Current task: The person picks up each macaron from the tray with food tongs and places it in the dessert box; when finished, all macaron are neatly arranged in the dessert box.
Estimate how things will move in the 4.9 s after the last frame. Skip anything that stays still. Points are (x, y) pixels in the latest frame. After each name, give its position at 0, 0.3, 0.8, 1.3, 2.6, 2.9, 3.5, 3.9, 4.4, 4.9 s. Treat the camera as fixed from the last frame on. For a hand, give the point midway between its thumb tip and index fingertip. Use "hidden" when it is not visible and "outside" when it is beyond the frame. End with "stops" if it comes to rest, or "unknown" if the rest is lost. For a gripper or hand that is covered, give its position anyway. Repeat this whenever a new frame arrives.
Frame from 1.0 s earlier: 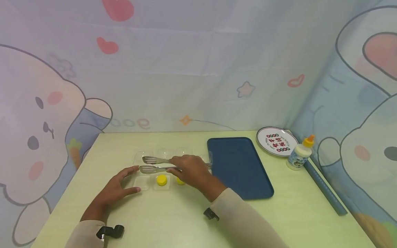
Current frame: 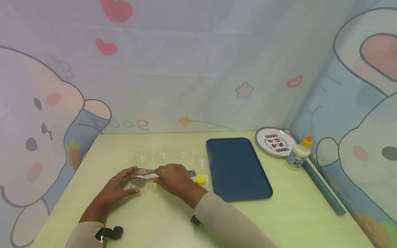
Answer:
metal food tongs: (160, 176) (160, 176) (160, 176) (160, 176) (205, 165) (221, 165) (258, 164) (272, 167) (284, 169) (286, 172)
right hand: (157, 175) (157, 175) (157, 175) (158, 176) (198, 161) (213, 161) (249, 159) (262, 161) (273, 163) (276, 167)

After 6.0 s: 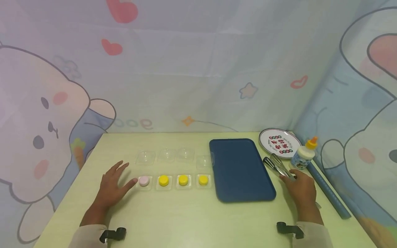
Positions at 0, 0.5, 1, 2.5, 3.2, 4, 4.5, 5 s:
left hand: (136, 169) (148, 163) (171, 156) (194, 156) (198, 157) (196, 150) stops
right hand: (278, 171) (265, 162) (247, 154) (212, 155) (210, 157) (211, 150) stops

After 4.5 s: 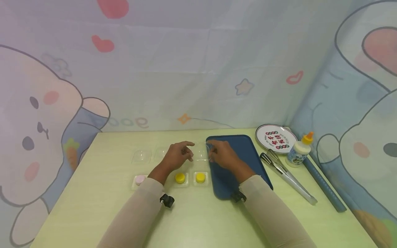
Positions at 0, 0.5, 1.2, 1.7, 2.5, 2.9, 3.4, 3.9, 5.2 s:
clear plastic dome lid: (200, 152) (200, 153) (200, 156) (201, 161) (201, 168) (202, 172) (201, 174) stops
left hand: (192, 148) (193, 149) (193, 153) (194, 159) (196, 167) (196, 170) (196, 172) stops
right hand: (206, 146) (205, 148) (206, 153) (206, 159) (206, 167) (206, 169) (206, 172) stops

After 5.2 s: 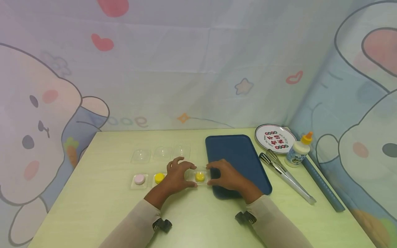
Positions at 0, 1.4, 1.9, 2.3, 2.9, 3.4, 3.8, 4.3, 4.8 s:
left hand: (195, 174) (184, 160) (178, 152) (178, 148) (178, 148) (178, 149) (178, 149) (179, 148) (179, 144)
right hand: (206, 173) (200, 166) (194, 158) (191, 154) (188, 152) (186, 152) (184, 153) (185, 152) (188, 147)

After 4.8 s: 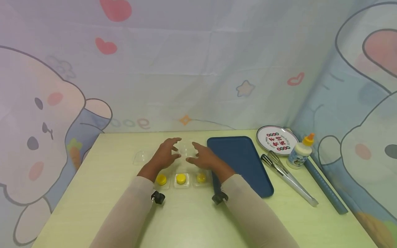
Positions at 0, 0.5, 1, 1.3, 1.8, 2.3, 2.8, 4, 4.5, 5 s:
clear plastic dome lid: (184, 150) (185, 148) (185, 153) (185, 155) (184, 157) (183, 161) (181, 167) (182, 174) stops
left hand: (181, 146) (178, 143) (178, 148) (178, 149) (177, 152) (177, 158) (177, 164) (177, 170) stops
right hand: (189, 148) (192, 145) (192, 149) (192, 150) (189, 151) (188, 157) (187, 164) (186, 170) stops

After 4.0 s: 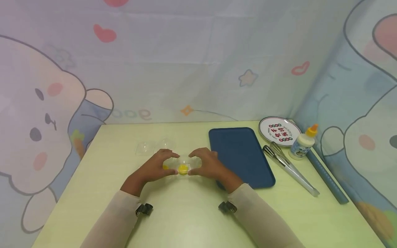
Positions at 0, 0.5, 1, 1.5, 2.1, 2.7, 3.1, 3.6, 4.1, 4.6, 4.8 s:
left hand: (179, 162) (178, 164) (178, 165) (179, 166) (178, 168) (178, 165) (172, 156) (164, 146) stops
right hand: (188, 162) (188, 164) (188, 165) (188, 165) (188, 167) (188, 166) (186, 162) (181, 155) (177, 151) (172, 150) (171, 150)

